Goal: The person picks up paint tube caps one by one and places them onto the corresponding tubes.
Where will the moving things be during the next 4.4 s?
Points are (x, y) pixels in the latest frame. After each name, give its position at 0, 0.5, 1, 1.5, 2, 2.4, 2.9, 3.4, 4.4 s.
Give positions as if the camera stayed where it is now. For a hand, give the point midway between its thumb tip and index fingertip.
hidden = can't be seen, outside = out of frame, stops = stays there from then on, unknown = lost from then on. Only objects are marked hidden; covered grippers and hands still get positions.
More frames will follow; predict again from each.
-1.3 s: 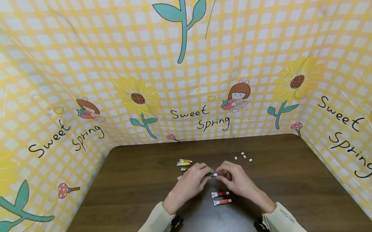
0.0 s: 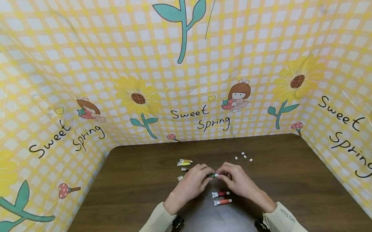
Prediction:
dark green paint tube: (212, 175) (212, 176) (213, 178) (215, 179) (217, 181) (219, 183) (220, 186) stops
small white tube cap: (216, 175) (217, 175) (218, 177) (219, 178) (221, 181) (223, 182) (224, 185) stops
left hand: (207, 174) (207, 175) (208, 177) (210, 178) (211, 180) (213, 182) (214, 185) stops
right hand: (210, 175) (210, 175) (211, 177) (213, 179) (216, 177) (220, 175) (224, 174) (230, 173) (238, 169)

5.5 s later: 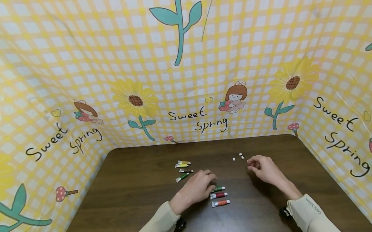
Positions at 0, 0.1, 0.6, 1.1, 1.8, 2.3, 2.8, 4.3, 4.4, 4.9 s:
left hand: (209, 182) (209, 182) (204, 180) (197, 177) (187, 174) (183, 174) (180, 175) stops

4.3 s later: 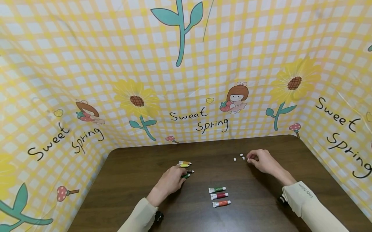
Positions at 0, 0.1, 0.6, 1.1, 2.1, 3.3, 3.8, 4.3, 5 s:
green paint tube: (185, 177) (185, 177) (186, 177) (188, 177) (193, 174) (196, 173) (197, 172) (200, 172) (202, 173)
small white tube cap: (249, 160) (249, 160) (249, 161) (248, 162) (245, 162) (237, 164) (232, 166) (228, 168) (225, 170)
left hand: (180, 177) (180, 177) (180, 177) (182, 177) (188, 174) (192, 172) (192, 171) (195, 171) (197, 172)
right hand: (239, 159) (240, 159) (240, 160) (239, 161) (238, 161) (229, 164) (224, 166) (221, 168) (218, 170)

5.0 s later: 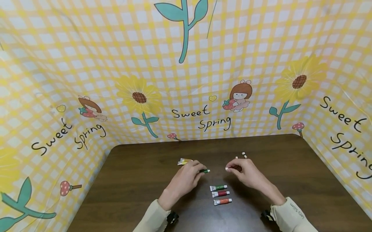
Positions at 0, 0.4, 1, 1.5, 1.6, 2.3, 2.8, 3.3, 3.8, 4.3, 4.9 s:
green paint tube: (204, 171) (205, 171) (207, 172) (208, 173) (208, 173) (210, 174) (211, 175) stops
small white tube cap: (227, 169) (226, 169) (225, 170) (223, 171) (223, 171) (221, 173) (219, 174) stops
left hand: (199, 170) (200, 171) (201, 171) (202, 173) (203, 173) (204, 173) (205, 174) stops
right hand: (220, 169) (218, 169) (217, 169) (216, 170) (216, 171) (214, 173) (213, 174) stops

